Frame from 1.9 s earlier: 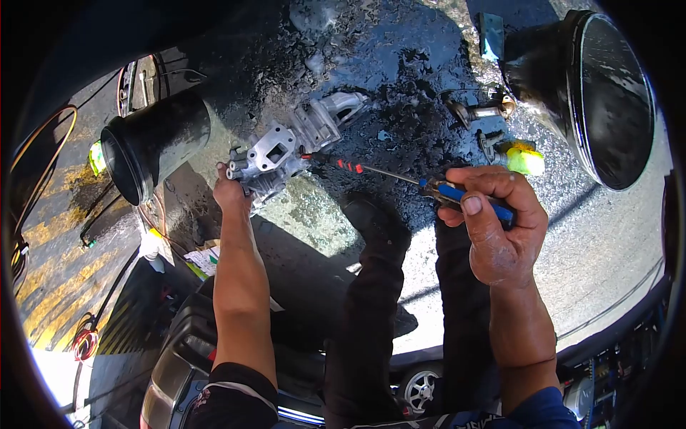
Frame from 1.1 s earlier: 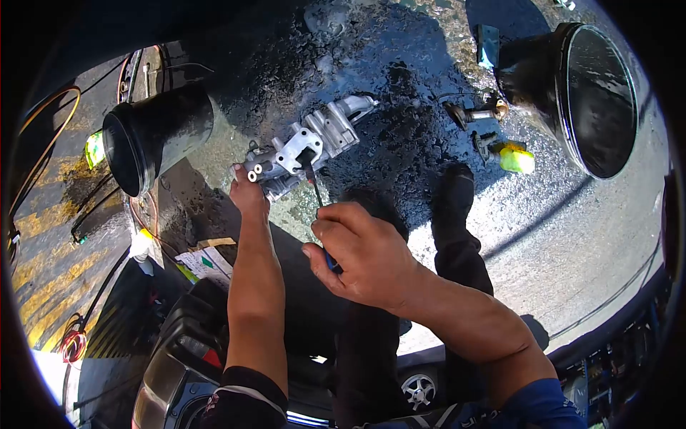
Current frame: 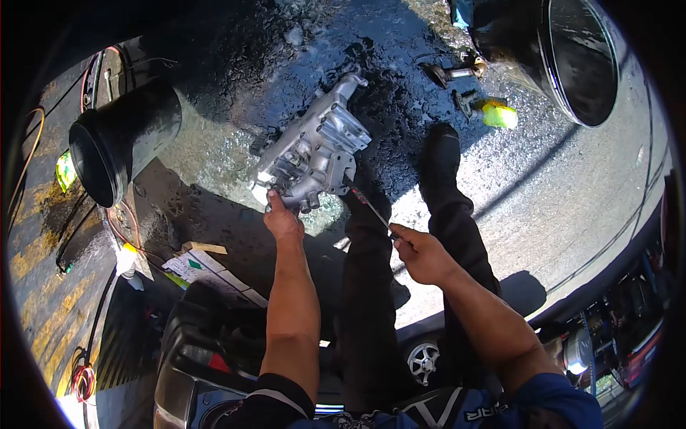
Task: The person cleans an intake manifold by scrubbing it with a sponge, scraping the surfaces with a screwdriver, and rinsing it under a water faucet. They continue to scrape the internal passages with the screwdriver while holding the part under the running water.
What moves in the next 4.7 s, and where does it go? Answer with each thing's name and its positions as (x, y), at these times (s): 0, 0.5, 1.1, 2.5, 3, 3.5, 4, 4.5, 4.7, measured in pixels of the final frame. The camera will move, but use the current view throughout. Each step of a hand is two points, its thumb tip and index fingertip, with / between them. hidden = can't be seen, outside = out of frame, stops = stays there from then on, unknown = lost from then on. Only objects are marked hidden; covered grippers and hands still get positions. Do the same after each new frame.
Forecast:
silver aluminum intake manifold: (313, 145) (314, 147) (314, 145) (299, 159) (294, 164) (286, 158) (266, 181) (223, 263) (210, 265)
long blue-handled screwdriver: (382, 219) (388, 213) (387, 200) (390, 203) (404, 199) (479, 185) (461, 50) (402, 56) (402, 56)
left hand: (271, 190)/(282, 190) (274, 191)/(286, 188) (271, 192)/(286, 188) (271, 188)/(282, 188) (267, 188)/(279, 192) (249, 179)/(263, 181) (242, 200)/(256, 198) (218, 278)/(233, 272) (210, 287)/(219, 280)
right hand: (400, 242)/(395, 225) (407, 238)/(399, 220) (408, 229)/(401, 206) (404, 233)/(396, 213) (426, 226)/(411, 212) (500, 222)/(487, 197) (475, 97)/(485, 63) (450, 139)/(450, 104) (341, 160)/(349, 119)

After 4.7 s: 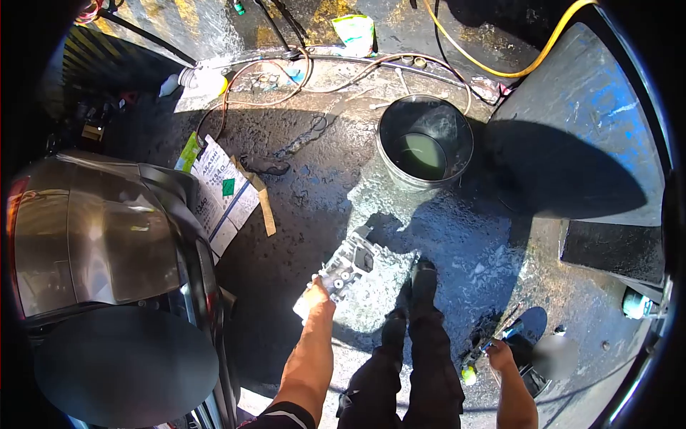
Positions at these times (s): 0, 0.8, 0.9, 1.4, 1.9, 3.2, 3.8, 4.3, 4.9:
silver aluminum intake manifold: (341, 272) (305, 160) (304, 161) (303, 166) (302, 165) (300, 171) (305, 178) (349, 201) (504, 272)
small thin scrubbing brush: hidden hidden hidden (350, 96) (317, 104) (315, 168) (324, 179) (369, 217) (503, 294)
left hand: (313, 274)/(318, 279) (277, 178)/(286, 179) (275, 179)/(284, 182) (270, 179)/(280, 186) (269, 182)/(277, 183) (274, 185)/(281, 188) (280, 190)/(284, 190) (310, 202)/(318, 205) (493, 257)/(490, 258)
right hand: (487, 349)/(493, 341) (357, 87)/(360, 84) (349, 84)/(355, 84) (344, 80)/(345, 84) (319, 93)/(322, 94) (315, 171)/(317, 171) (328, 184)/(329, 183) (372, 218)/(374, 218) (506, 301)/(505, 301)

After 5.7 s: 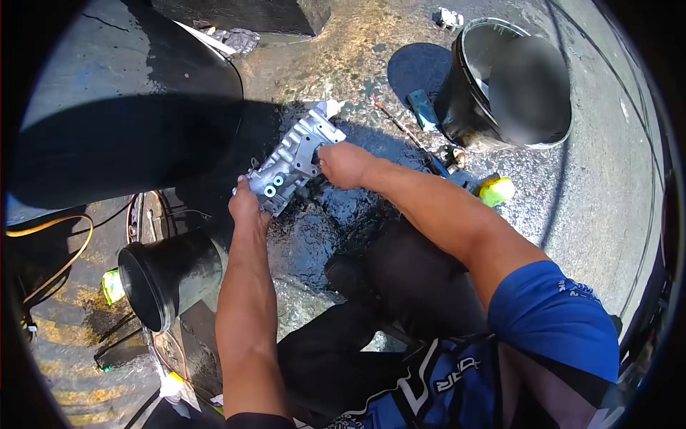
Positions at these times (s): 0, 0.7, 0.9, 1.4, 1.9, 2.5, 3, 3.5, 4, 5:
silver aluminum intake manifold: (292, 159) (303, 155) (304, 156) (295, 161) (293, 161) (293, 163) (286, 161) (276, 160) (278, 161) (282, 154)
small thin scrubbing brush: (318, 158) (335, 175) (335, 175) (335, 175) (335, 175) (335, 175) (335, 175) (335, 175) (335, 175) (311, 162)
green spray bottle with gray nozzle: (493, 191) (493, 191) (493, 191) (492, 193) (401, 180) (389, 180) (386, 178) (367, 177) (420, 184) (458, 189)
left hand: (243, 175)/(256, 175) (246, 180)/(258, 180) (245, 180)/(256, 182) (242, 180)/(254, 179) (239, 180)/(255, 177) (240, 177)/(255, 176) (232, 183)/(248, 179) (226, 195)/(244, 186) (234, 213)/(248, 199) (247, 207)/(260, 196)
right hand: (323, 167)/(326, 165) (384, 178)/(383, 159) (477, 205)/(464, 179) (467, 204)/(458, 188) (374, 182)/(353, 170) (357, 183)/(343, 173) (352, 182)/(335, 170) (334, 184)/(324, 175) (410, 186)/(407, 167) (317, 174)/(320, 170)

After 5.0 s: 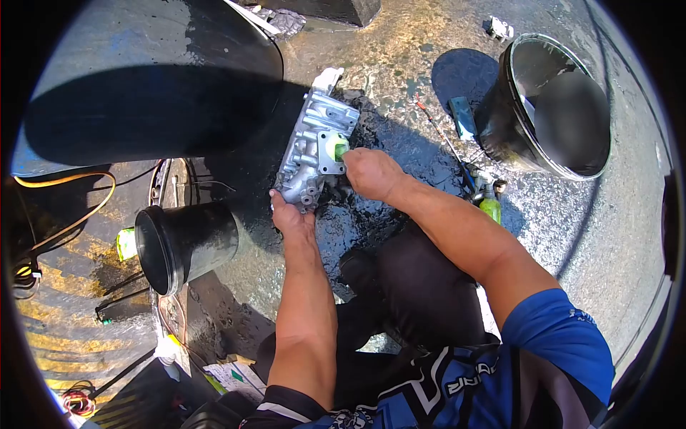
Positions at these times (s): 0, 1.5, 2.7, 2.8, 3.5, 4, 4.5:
small thin scrubbing brush: (343, 156) (371, 152) (371, 164) (363, 153) (370, 161) stops
left hand: (272, 191)/(287, 181) (292, 170)/(298, 167) (285, 168)/(291, 166) (284, 169)/(290, 167) (279, 166)/(288, 163) (281, 166)/(288, 164) (275, 165)/(285, 162)
right hand: (348, 169)/(351, 165) (372, 157)/(374, 157) (368, 165)/(373, 165) (363, 160)/(368, 160) stops

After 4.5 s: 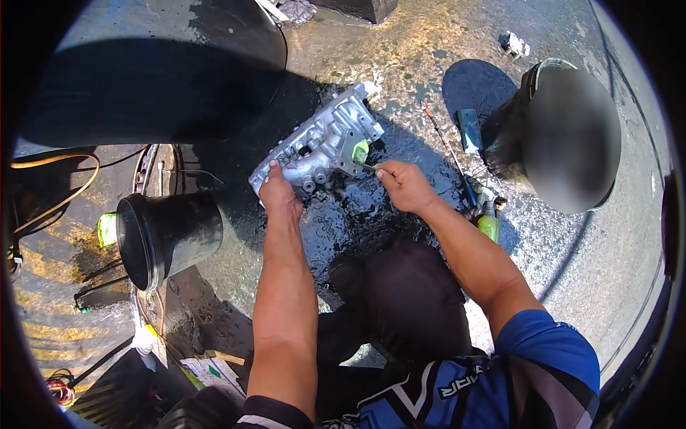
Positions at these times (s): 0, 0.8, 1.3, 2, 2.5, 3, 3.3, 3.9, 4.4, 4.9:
silver aluminum intake manifold: (317, 143) (318, 142) (317, 143) (315, 141) (312, 144) (308, 150) (306, 150) stops
small thin scrubbing brush: (369, 166) (361, 150) (358, 158) (357, 161) (351, 171) (352, 167) (354, 161) (348, 158) stops
right hand: (372, 171)/(372, 170) (364, 173)/(369, 169) (355, 167)/(362, 168) (355, 161)/(362, 164) (352, 174)/(359, 173) (347, 167)/(360, 170) (349, 161)/(361, 168) (340, 170)/(357, 166) (346, 159)/(359, 165) (340, 164)/(356, 160)

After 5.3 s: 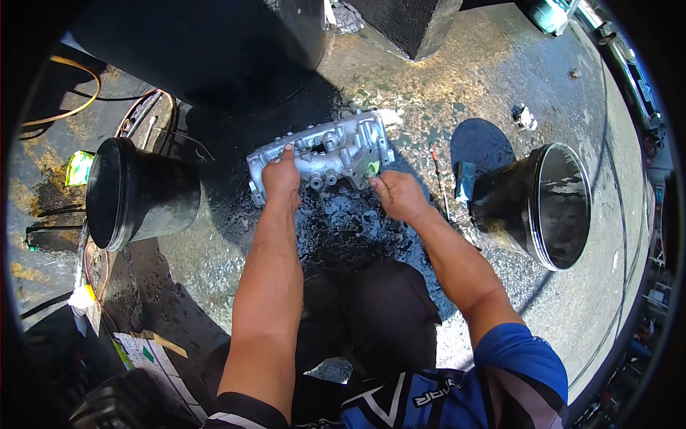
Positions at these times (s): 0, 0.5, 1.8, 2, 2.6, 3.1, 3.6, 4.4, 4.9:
right hand: (367, 177)/(379, 183) (365, 178)/(379, 183) (364, 183)/(377, 183) (362, 184)/(374, 183) (381, 204)/(387, 199) (372, 186)/(374, 187) (372, 184)/(374, 182) (369, 183)/(368, 182) (376, 190)/(379, 190)

